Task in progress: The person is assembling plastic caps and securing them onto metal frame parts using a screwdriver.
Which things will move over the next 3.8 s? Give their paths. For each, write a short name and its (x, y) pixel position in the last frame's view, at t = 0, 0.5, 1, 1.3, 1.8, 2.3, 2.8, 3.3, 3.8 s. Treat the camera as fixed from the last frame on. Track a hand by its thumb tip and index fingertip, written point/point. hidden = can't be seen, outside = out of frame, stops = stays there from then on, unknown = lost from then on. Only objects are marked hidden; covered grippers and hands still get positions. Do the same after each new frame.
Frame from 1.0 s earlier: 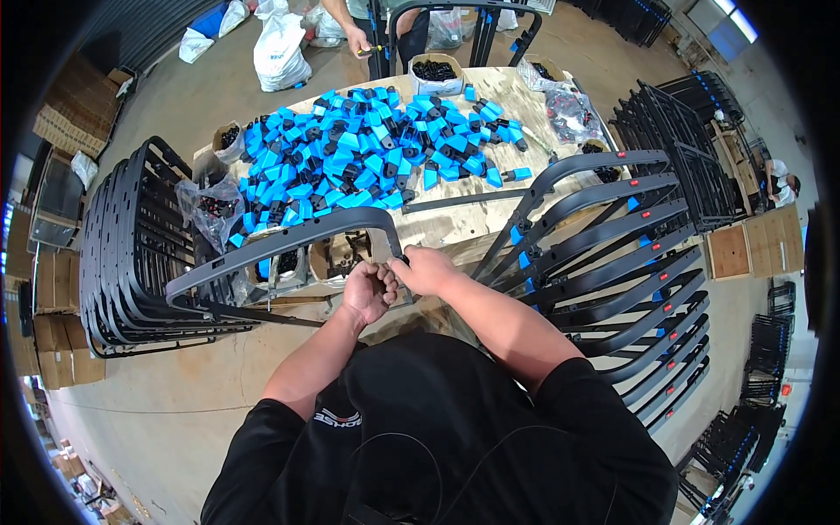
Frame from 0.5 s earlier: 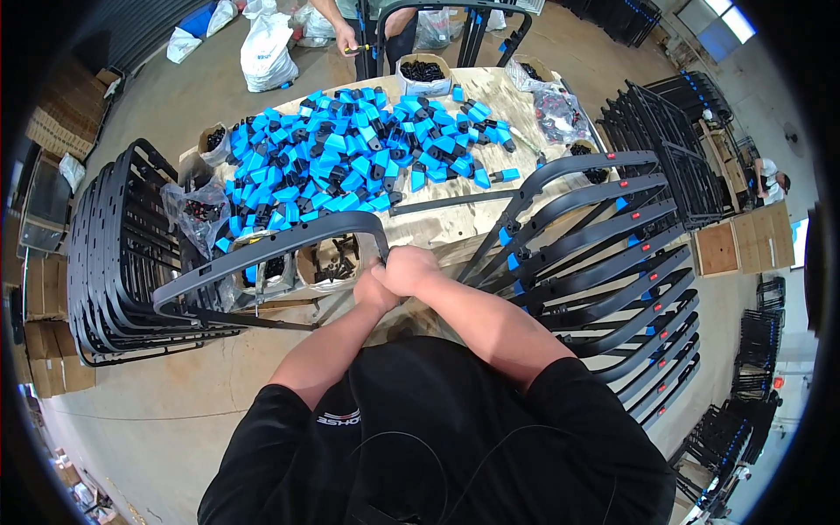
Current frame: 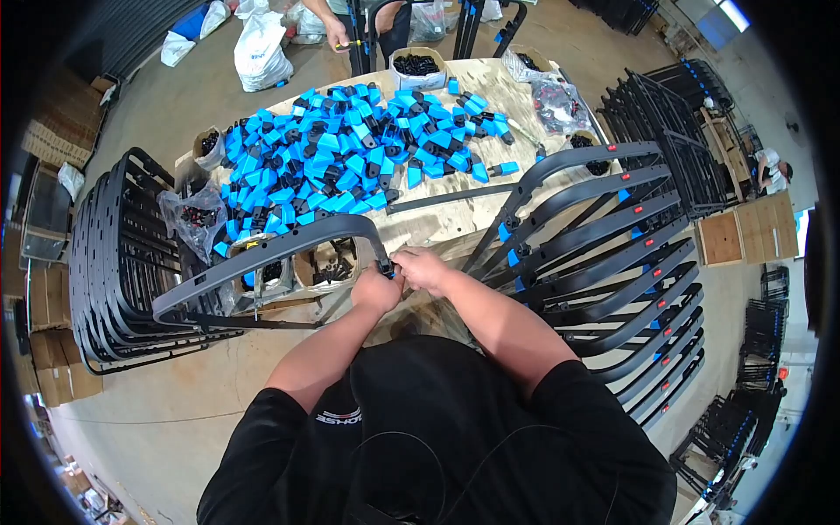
blue plastic cap: (390, 274) (388, 275) (430, 312) (411, 205) (422, 192) (422, 192) hidden hidden hidden
small curved black plastic clip: hidden (398, 263) (447, 261) (466, 257) (432, 276) (376, 313) hidden hidden hidden
left hand: (401, 270)/(380, 272) (400, 275)/(379, 275) (436, 296)/(425, 308) (437, 228)/(434, 243) (427, 270)/(437, 283) (363, 295)/(374, 298) (261, 350)/(273, 353) (247, 365)/(254, 367) (161, 292)/(165, 292)
right hand: (394, 256)/(396, 269) (398, 257)/(402, 267) (452, 252)/(449, 266) (472, 251)/(470, 267) (429, 262)/(432, 280) (368, 289)/(355, 301) (296, 250)/(293, 262) (303, 260)/(307, 262) (392, 356)/(391, 360)

